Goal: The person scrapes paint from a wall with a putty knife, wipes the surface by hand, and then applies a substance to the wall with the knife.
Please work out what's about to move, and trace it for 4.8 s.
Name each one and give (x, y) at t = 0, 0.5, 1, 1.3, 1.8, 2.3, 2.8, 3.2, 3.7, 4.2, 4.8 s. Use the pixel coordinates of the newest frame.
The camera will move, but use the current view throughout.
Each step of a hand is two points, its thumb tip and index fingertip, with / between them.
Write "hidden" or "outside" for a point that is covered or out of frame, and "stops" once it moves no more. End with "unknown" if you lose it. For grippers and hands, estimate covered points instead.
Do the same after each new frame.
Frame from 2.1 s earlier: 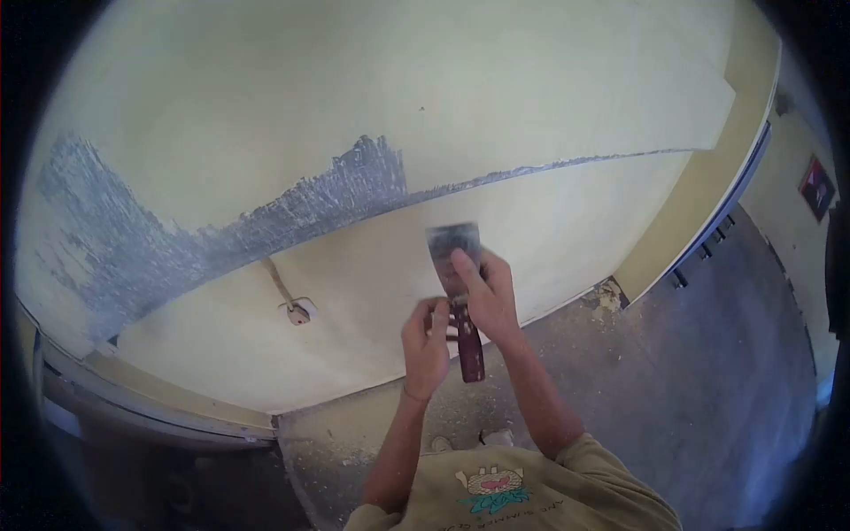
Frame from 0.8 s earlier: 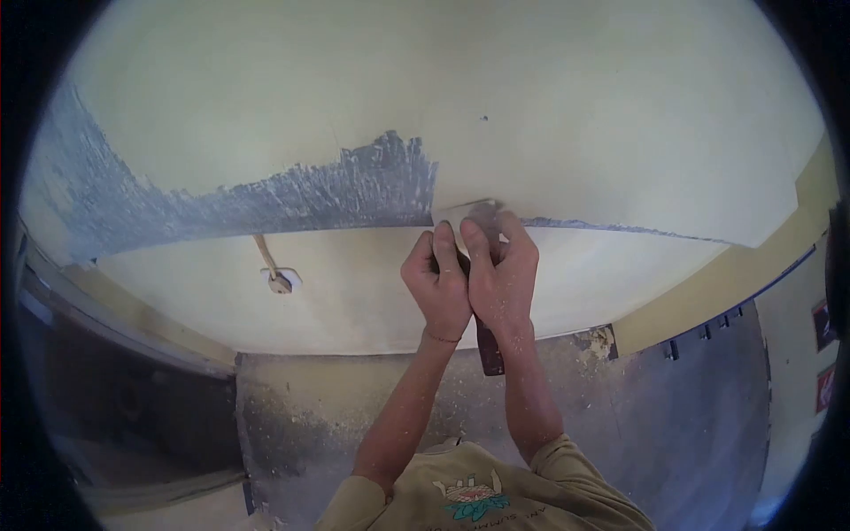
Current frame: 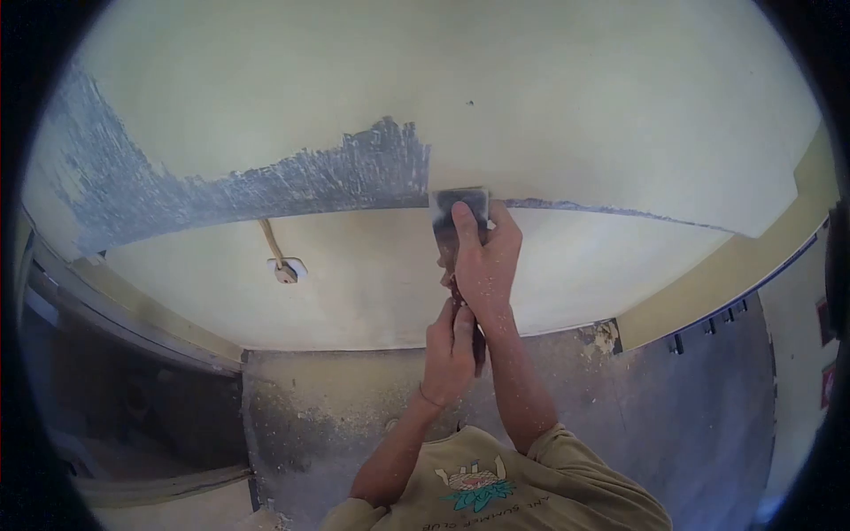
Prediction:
putty knife with dark red handle: (466, 276) (460, 272) (458, 281) (460, 276) (459, 231) (469, 276) (474, 269) (468, 264) (467, 277) (471, 267) (480, 280)
left hand: (466, 306)/(480, 308) (458, 304)/(468, 312) (457, 307)/(466, 311) (456, 298)/(472, 295) (459, 273)/(473, 284) (467, 296)/(482, 304) (471, 285)/(486, 291) (468, 280)/(484, 287) (464, 287)/(480, 296) (464, 285)/(483, 300) (481, 294)/(498, 301)
right hand: (464, 210)/(462, 216) (457, 192)/(455, 207) (458, 200)/(458, 216) (464, 208)/(463, 228) (456, 157)/(455, 171) (470, 209)/(468, 214) (464, 202)/(468, 206) (464, 198)/(467, 200) (463, 206)/(465, 219) (469, 192)/(476, 193) (475, 211)/(477, 225)

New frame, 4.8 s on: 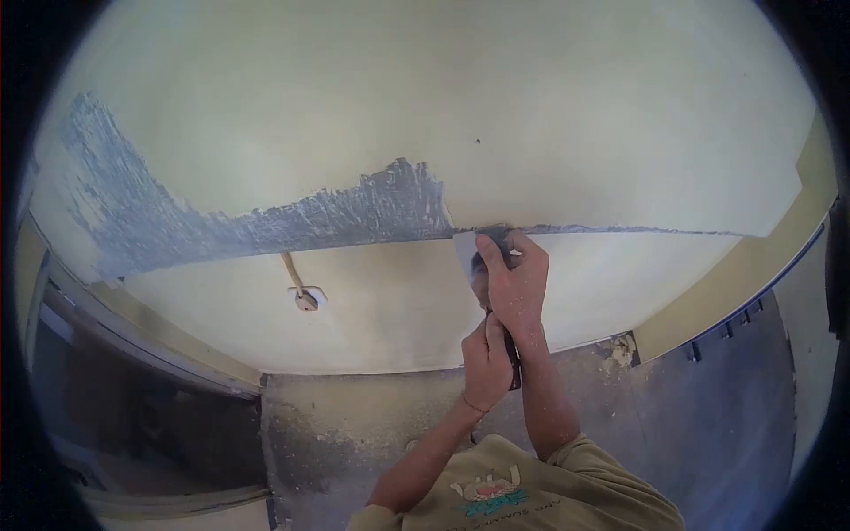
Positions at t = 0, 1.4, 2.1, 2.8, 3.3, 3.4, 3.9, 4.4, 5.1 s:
putty knife with dark red handle: (494, 305) (485, 307) (454, 306) (452, 294) (450, 297) (438, 286) (430, 292) (424, 292) (437, 304)
left hand: (495, 318)/(512, 324) (471, 293)/(470, 307) (439, 269)/(440, 299) (433, 258)/(440, 284) (428, 261)/(427, 295) (417, 249)/(419, 284) (412, 248)/(405, 288) (409, 247)/(395, 292) (413, 259)/(408, 296)
right hand: (487, 240)/(489, 253) (487, 349)/(498, 314) (459, 353)/(468, 314) (468, 332)/(481, 301) (467, 330)/(473, 298) (461, 327)/(465, 294) (444, 328)/(452, 298) (434, 332)/(441, 304) (450, 338)/(453, 310)

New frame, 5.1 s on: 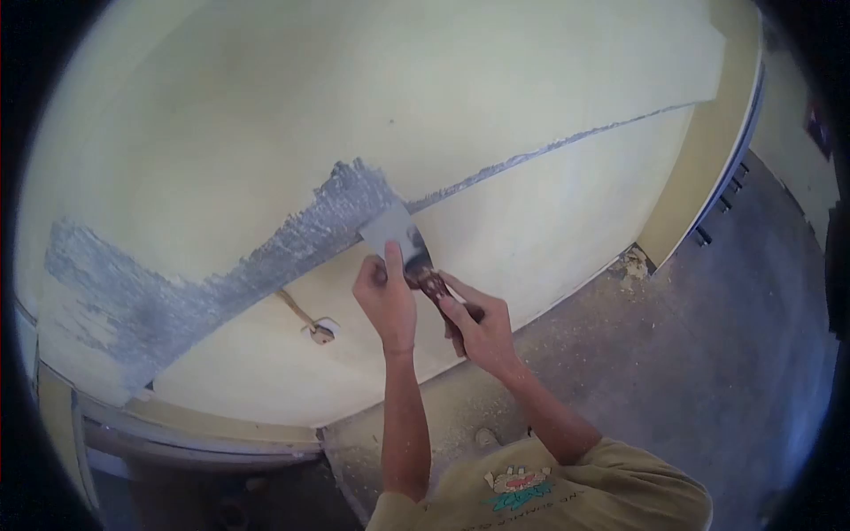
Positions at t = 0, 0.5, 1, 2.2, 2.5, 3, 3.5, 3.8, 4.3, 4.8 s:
putty knife with dark red handle: (422, 272) (422, 267) (416, 269) (416, 263) (422, 270) (412, 264) (421, 267) (409, 253) stops
left hand: (385, 243)/(395, 277) (467, 257)/(450, 259) (442, 274)/(427, 272) (444, 260)/(427, 260) (447, 269)/(431, 269) (441, 258)/(425, 257) (448, 270)/(432, 268) (439, 253)/(423, 251) (437, 262)/(423, 260) (438, 262)/(424, 260)
right hand: (444, 295)/(438, 272) (450, 297)/(441, 278) (439, 292)/(433, 298) (435, 296)/(435, 294) (445, 303)/(444, 301) (435, 293)/(433, 295) (446, 298)/(445, 297) (437, 288)/(437, 288) (432, 296)/(433, 297) (433, 294)/(432, 298)

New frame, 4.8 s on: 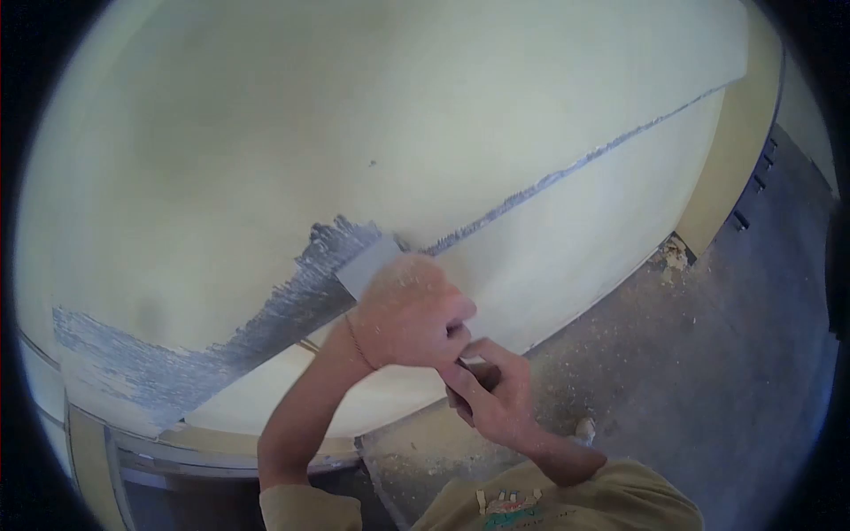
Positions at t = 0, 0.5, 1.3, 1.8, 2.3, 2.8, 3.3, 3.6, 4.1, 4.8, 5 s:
putty knife with dark red handle: (418, 321) (413, 318) (427, 323) (402, 287) (432, 324) (430, 323) (429, 325) (408, 309) (417, 309) (405, 314) (398, 310)
left hand: (455, 329)/(437, 330) (447, 329)/(431, 323) (457, 329)/(443, 323) (448, 315)/(432, 309) (462, 331)/(447, 325) (468, 329)/(454, 321) (463, 328)/(444, 322) (443, 309)/(423, 308) (451, 313)/(436, 308) (443, 313)/(421, 308) (446, 302)/(414, 300)
right hand: (450, 369)/(451, 369) (444, 363)/(445, 363) (458, 364)/(455, 364) (443, 353)/(447, 357) (459, 367)/(460, 369) (464, 359)/(467, 366) (464, 362)/(462, 364) (446, 347)/(446, 351) (449, 353)/(454, 356) (439, 361)/(436, 363) (430, 352)/(427, 350)

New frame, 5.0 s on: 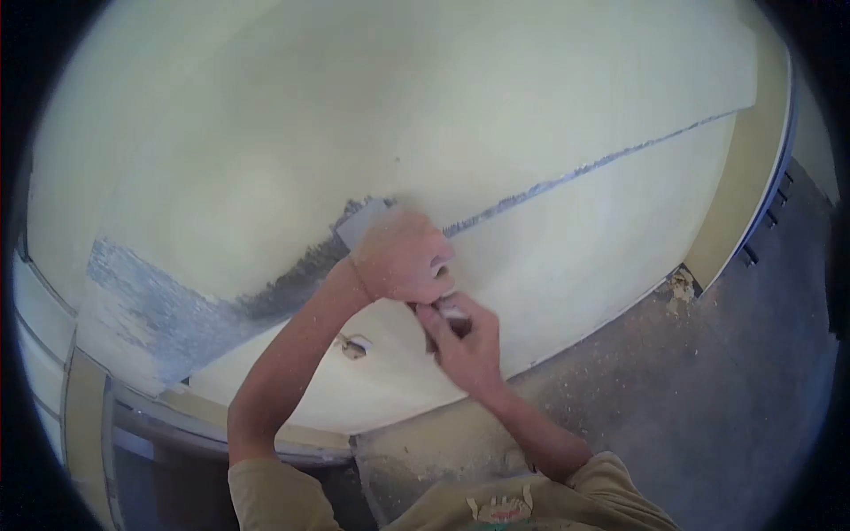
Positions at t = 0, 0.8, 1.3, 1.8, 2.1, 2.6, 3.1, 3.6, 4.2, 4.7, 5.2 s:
putty knife with dark red handle: (405, 272) (425, 289) (592, 432) (528, 387) (471, 360) (449, 302) (445, 301) (445, 302) (445, 305) (439, 301) (435, 296)
left hand: (444, 272)/(418, 267) (458, 274)/(439, 273) (408, 235)/(329, 211) (535, 367)/(525, 364) (503, 353)/(478, 359) (467, 303)/(453, 302) (468, 303)/(455, 299) (467, 307)/(453, 303) (466, 312)/(452, 308) (464, 306)/(450, 301) (461, 299)/(446, 296)
right hand: (425, 306)/(424, 308) (446, 321)/(444, 320) (592, 436)/(601, 437) (544, 411)/(544, 410) (493, 389)/(493, 379) (472, 334)/(470, 327) (471, 333)/(466, 337) (467, 335)/(465, 339) (470, 333)/(468, 340) (462, 335)/(462, 337) (461, 330)/(464, 337)

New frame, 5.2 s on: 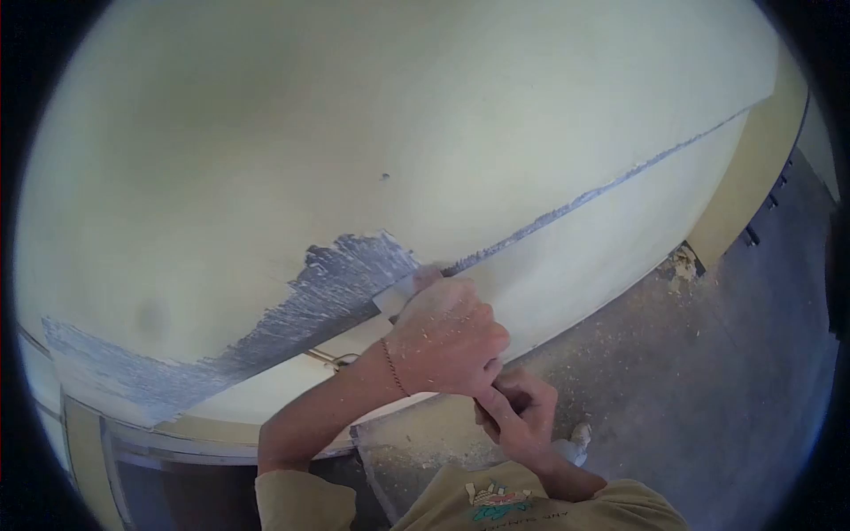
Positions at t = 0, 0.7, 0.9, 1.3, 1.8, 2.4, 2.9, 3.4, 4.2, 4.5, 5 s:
left hand: (485, 352)/(465, 349) (493, 364)/(481, 356) (482, 352)/(468, 343) (476, 350)/(461, 341) (473, 353)/(461, 339) (482, 356)/(472, 344) (487, 355)/(471, 345) (498, 347)/(478, 335) (500, 359)/(473, 358) (480, 361)/(461, 357) (490, 365)/(463, 357)

